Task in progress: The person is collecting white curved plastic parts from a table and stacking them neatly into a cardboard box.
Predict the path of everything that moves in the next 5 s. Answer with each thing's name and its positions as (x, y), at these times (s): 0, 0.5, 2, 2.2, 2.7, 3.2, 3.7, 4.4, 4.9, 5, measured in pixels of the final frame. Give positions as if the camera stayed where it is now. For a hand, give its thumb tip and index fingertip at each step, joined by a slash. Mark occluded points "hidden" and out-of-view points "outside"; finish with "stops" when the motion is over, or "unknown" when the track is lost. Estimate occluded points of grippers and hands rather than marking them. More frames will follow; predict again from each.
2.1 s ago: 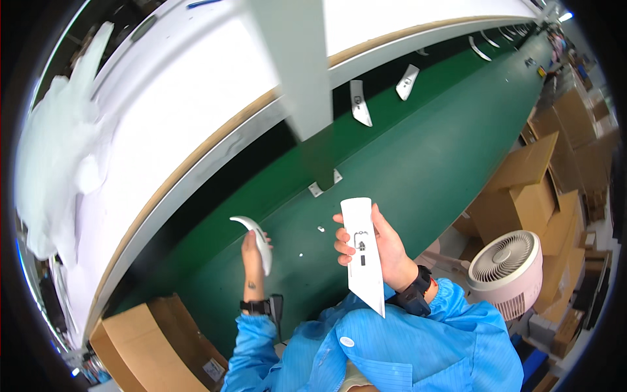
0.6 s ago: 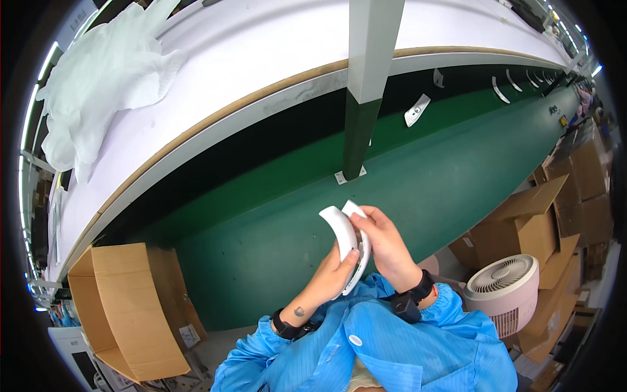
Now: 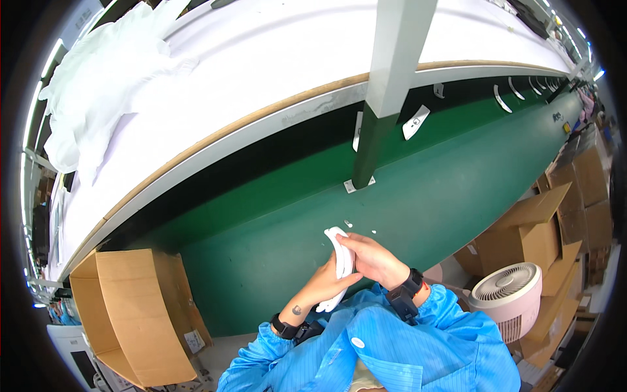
white curved plastic part: (339, 260) (295, 262) (254, 270) (251, 269) (244, 263) (248, 296) (247, 291) (224, 265) (219, 281) (221, 281)
white curved plastic part: (347, 260) (302, 262) (265, 266) (260, 267) (251, 259) (253, 294) (252, 289) (231, 261) (225, 278) (227, 278)
white curved plastic part: (358, 131) (358, 131) (261, 277) (244, 277) (199, 287) (232, 296) (235, 281) (181, 271) (167, 300) (170, 301)
white curved plastic part: (415, 122) (415, 122) (415, 122) (415, 122) (415, 122) (415, 122) (334, 151) (190, 252) (187, 275) (188, 277)
left hand: (360, 274)/(345, 241) (312, 264)/(316, 257) (277, 265)/(281, 256) (274, 266)/(277, 253) (258, 259)/(263, 245) (254, 285)/(261, 283) (253, 282)/(256, 281) (234, 253)/(242, 240) (235, 269)/(240, 254) (236, 269)/(241, 254)
right hand: (340, 231)/(333, 240) (317, 191)/(324, 195) (312, 277)/(302, 232) (300, 279)/(296, 236) (261, 294)/(256, 257) (324, 181)/(325, 178) (340, 162)/(338, 167) (290, 264)/(278, 237) (284, 281)/(274, 248) (284, 282)/(275, 249)

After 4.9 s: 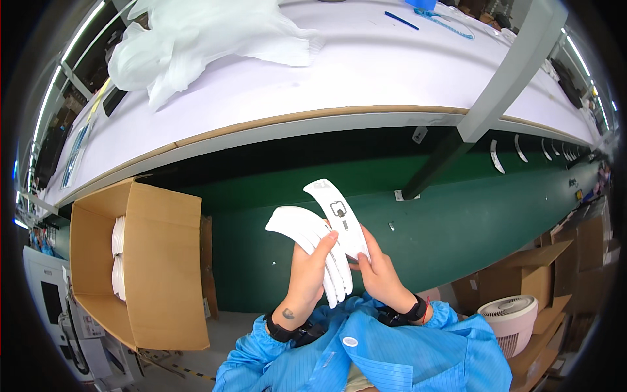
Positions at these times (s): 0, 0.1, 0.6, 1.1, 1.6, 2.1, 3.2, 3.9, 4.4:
white curved plastic part: (305, 242) (305, 244) (302, 243) (298, 242) (296, 258) (293, 247) (278, 274) (292, 274) (294, 275)
white curved plastic part: (312, 240) (313, 241) (311, 240) (306, 240) (303, 257) (300, 246) (286, 272) (303, 272) (305, 273)
white curved plastic part: (320, 236) (321, 237) (319, 236) (314, 238) (311, 256) (307, 244) (294, 269) (314, 270) (317, 270)
white curved plastic part: (340, 216) (338, 217) (320, 240) (317, 234) (322, 241) (322, 214) (337, 264) (325, 277) (327, 276)
white curved plastic part: (419, 134) (419, 134) (419, 134) (419, 134) hidden hidden (378, 230) (366, 257) (364, 259)
left hand: (333, 232)/(332, 220) (333, 232)/(332, 221) (325, 235)/(320, 224) (324, 241)/(323, 231) (313, 254)/(315, 250) (312, 239)/(308, 238) (304, 291)/(317, 260) (334, 284)/(336, 255) (339, 292)/(333, 254)
right hand: (361, 255)/(359, 224) (360, 256)/(359, 225) (344, 282)/(345, 233) (336, 286)/(329, 243) (375, 162)/(384, 157) (371, 157)/(377, 151) (392, 170)/(359, 159) (380, 194)/(334, 191) (375, 198)/(334, 192)

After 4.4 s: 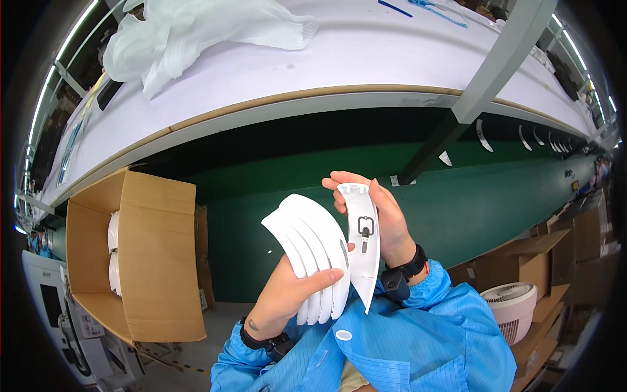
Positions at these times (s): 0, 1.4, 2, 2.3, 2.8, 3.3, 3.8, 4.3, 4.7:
white curved plastic part: (293, 257) (309, 247) (317, 230) (155, 238) (116, 271) (137, 271) (139, 272) hidden hidden
white curved plastic part: (305, 255) (318, 245) hidden hidden hidden hidden hidden hidden hidden
white curved plastic part: (316, 252) (328, 244) hidden hidden hidden hidden hidden hidden hidden
white curved plastic part: (363, 240) (348, 241) hidden hidden hidden hidden hidden hidden hidden
white curved plastic part: (445, 158) (445, 158) (445, 158) (445, 158) (445, 158) (445, 158) (445, 158) (445, 158) (364, 108)
left hand: (340, 273)/(332, 235) (337, 252)/(341, 234) (334, 247)/(302, 224) (178, 283)/(145, 240) (124, 271)/(114, 264) (146, 280)/(133, 270) (152, 276)/(132, 270) (118, 256)/(116, 252) (131, 268)/(125, 230)
right hand: (374, 177)/(332, 171) (338, 201)/(322, 201) (331, 203)/(314, 204) (288, 202)/(274, 190) (313, 215)/(309, 213) (331, 221)/(328, 221) (329, 226)/(326, 226) (369, 181)/(383, 175) (365, 176)/(364, 175)

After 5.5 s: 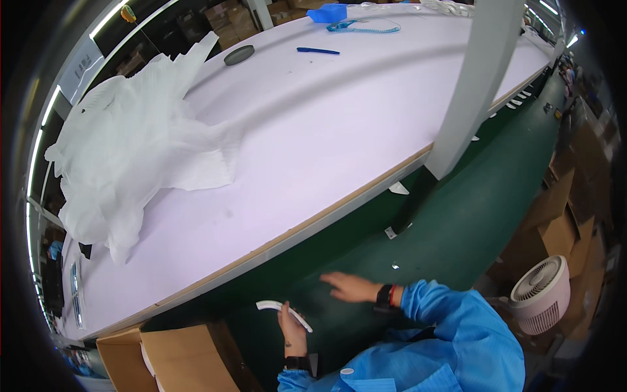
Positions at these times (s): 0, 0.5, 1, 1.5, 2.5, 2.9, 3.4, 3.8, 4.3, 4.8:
white curved plastic part: (286, 310) (310, 348) (311, 319) (306, 338) (304, 355) (314, 347) (299, 342) (302, 337) (297, 328) (302, 335)
white curved plastic part: (398, 188) (365, 219) (332, 248) (306, 338) (304, 385) (329, 361) (310, 347) (321, 343) (314, 333) (319, 347)
left hand: (286, 304)/(286, 307) (315, 347)/(320, 345) (313, 314)/(316, 311) (313, 330)/(306, 320) (316, 339)/(316, 327) (323, 335)/(320, 329) (308, 343)/(307, 343) (316, 341)/(299, 337) (311, 335)/(301, 331) (313, 340)/(301, 334)
right hand: (333, 292)/(323, 275) (372, 202)/(374, 195) (352, 255)/(347, 249) (349, 333)/(334, 307) (341, 376)/(320, 334) (331, 347)/(319, 313) (387, 285)/(383, 293) (383, 277)/(383, 295) (384, 279)/(384, 293) (385, 282)/(385, 294)

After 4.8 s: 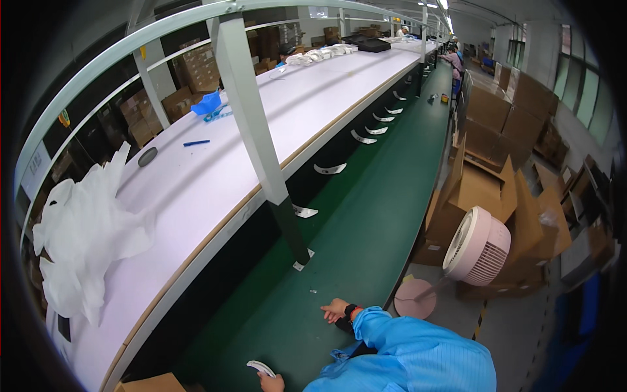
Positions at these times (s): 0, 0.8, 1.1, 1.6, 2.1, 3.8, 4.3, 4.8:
white curved plastic part: (261, 368) (260, 371) (262, 370) (266, 371) (267, 372) (268, 375) (263, 376) (255, 381)
white curved plastic part: (305, 212) (305, 212) (305, 212) (305, 212) (305, 212) (297, 320) (272, 338) (262, 353)
left hand: (277, 374)/(266, 373) (277, 376)/(268, 374) (279, 376)/(269, 374) (280, 376)/(269, 375) (282, 377)/(271, 377) (275, 365)/(272, 364) (272, 362)/(270, 358) (265, 367)/(255, 360)
right hand: (319, 307)/(325, 317) (320, 313)/(327, 323) (320, 314)/(327, 324) (318, 314)/(328, 324) (273, 264)/(279, 252) (317, 337)/(297, 318) (301, 360)/(274, 337) (292, 375)/(259, 352)

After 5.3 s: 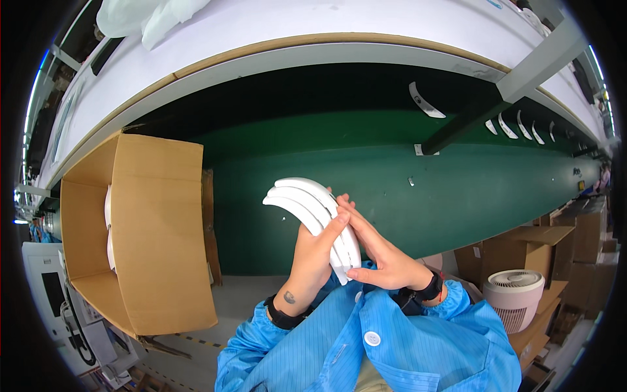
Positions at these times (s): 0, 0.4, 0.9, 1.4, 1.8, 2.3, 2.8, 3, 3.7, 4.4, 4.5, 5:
white curved plastic part: (312, 221) (307, 217) (281, 229) (288, 225) (294, 188) (289, 218) (264, 258) (260, 264) hidden hidden hidden (266, 248)
white curved plastic part: (321, 215) (315, 212) (287, 226) (295, 222) (304, 183) (300, 210) (275, 250) (272, 256) hidden hidden hidden (276, 240)
white curved plastic part: (332, 209) (331, 196) (299, 206) (306, 201) (322, 149) (316, 165) (291, 230) (288, 242) (258, 298) (260, 295) (257, 295) (301, 207)
white curved plastic part: (423, 102) (423, 102) (416, 120) (394, 128) (348, 146) (358, 170) (363, 188) (366, 192) (365, 205) (367, 201) (362, 202) (356, 172)
left hand: (342, 212)/(333, 192) (330, 214)/(328, 202) (305, 223)/(296, 219) (313, 221)/(305, 215) (324, 183)/(319, 170) (337, 219)/(328, 172) (340, 283)/(325, 196) (339, 296)/(326, 203) (326, 366)/(300, 268) (330, 363)/(300, 262) (328, 359)/(299, 257) (322, 260)/(308, 184)
right hand: (346, 274)/(344, 207) (359, 197)/(349, 178) (406, 119)/(423, 117) (398, 125)/(396, 122) (371, 189)/(359, 168) (387, 245)/(377, 178) (395, 268)/(389, 191) (396, 271)/(391, 194) (393, 313)/(398, 218) (397, 311)/(401, 214) (397, 309)/(402, 214) (382, 269)/(387, 180)

